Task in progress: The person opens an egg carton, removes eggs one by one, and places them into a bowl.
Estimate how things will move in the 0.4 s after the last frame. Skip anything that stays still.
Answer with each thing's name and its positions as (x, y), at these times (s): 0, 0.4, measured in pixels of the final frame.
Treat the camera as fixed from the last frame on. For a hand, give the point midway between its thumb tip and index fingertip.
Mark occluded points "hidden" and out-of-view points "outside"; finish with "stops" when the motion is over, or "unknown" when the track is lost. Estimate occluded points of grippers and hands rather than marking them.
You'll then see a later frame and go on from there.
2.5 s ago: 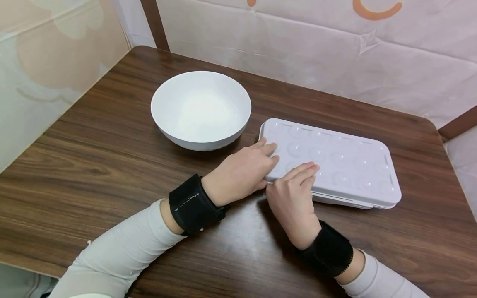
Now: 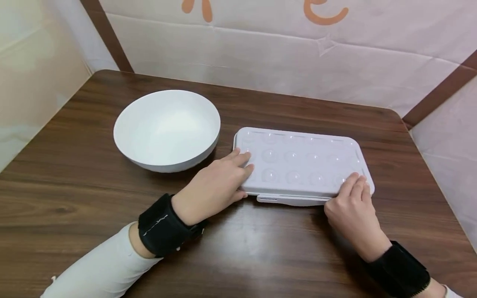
right hand: (337, 188) (335, 201)

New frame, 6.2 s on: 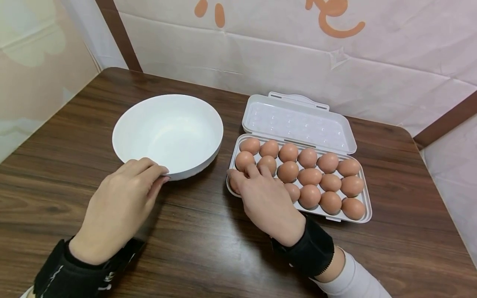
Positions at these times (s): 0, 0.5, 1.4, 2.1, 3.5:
large white bowl: (168, 137) (168, 137) (168, 139) (167, 139) (162, 157)
brown egg: (236, 183) (237, 183) (240, 176) (202, 150) (149, 137)
left hand: (157, 177) (156, 178) (155, 179) (155, 180) (157, 203)
right hand: (230, 187) (231, 183) (228, 176) (188, 150) (132, 129)

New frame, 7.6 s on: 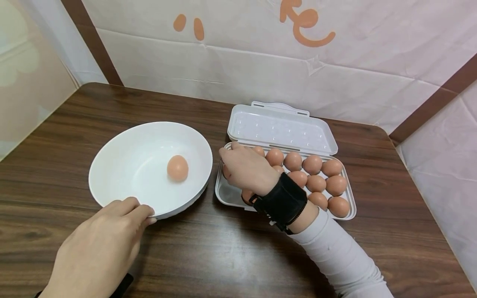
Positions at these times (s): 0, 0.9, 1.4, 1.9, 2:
brown egg: (227, 171) (228, 147) (220, 102) (159, 89) (145, 90)
right hand: (220, 169) (218, 153) (206, 108) (152, 100) (140, 101)

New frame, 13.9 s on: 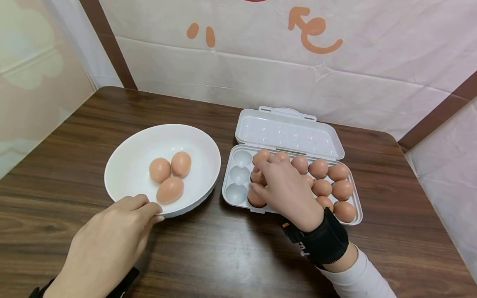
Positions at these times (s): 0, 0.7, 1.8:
right hand: (249, 182) (246, 197) (247, 194)

